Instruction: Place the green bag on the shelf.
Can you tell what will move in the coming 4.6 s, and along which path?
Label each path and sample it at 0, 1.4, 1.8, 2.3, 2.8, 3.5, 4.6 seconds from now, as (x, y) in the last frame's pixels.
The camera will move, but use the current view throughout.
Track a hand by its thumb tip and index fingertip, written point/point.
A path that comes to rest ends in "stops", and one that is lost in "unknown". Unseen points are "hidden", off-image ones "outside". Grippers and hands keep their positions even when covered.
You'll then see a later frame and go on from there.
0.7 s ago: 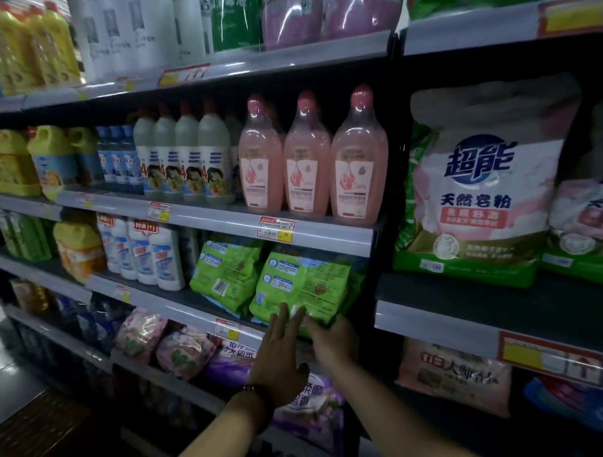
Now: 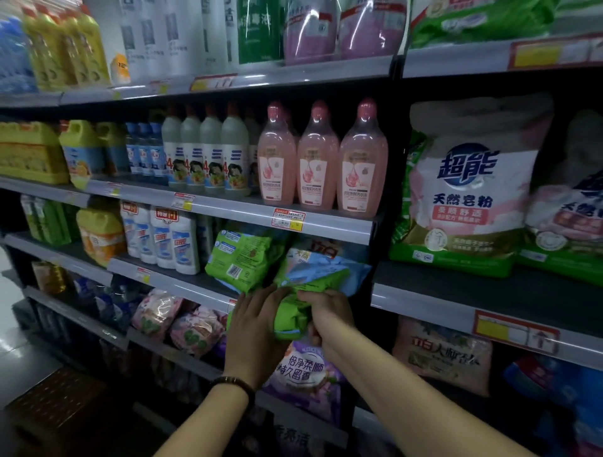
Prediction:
green and blue detergent bag: (301, 295) (289, 309) (314, 276) stops
green and blue detergent bag: (240, 259) (240, 259) (240, 259) (240, 259) (240, 259) (242, 252) (209, 317)
left hand: (293, 328)/(286, 290) (258, 336)/(224, 325) (300, 308)/(289, 277) (303, 324)/(299, 289) (272, 318)/(276, 298) (251, 277)/(249, 260) (152, 346)/(163, 332)
right hand: (300, 296)/(305, 304) (305, 316)/(307, 304) (326, 269)/(331, 262) (318, 292)/(340, 276) (308, 311)/(319, 283) (281, 321)/(291, 270) (244, 333)/(236, 340)

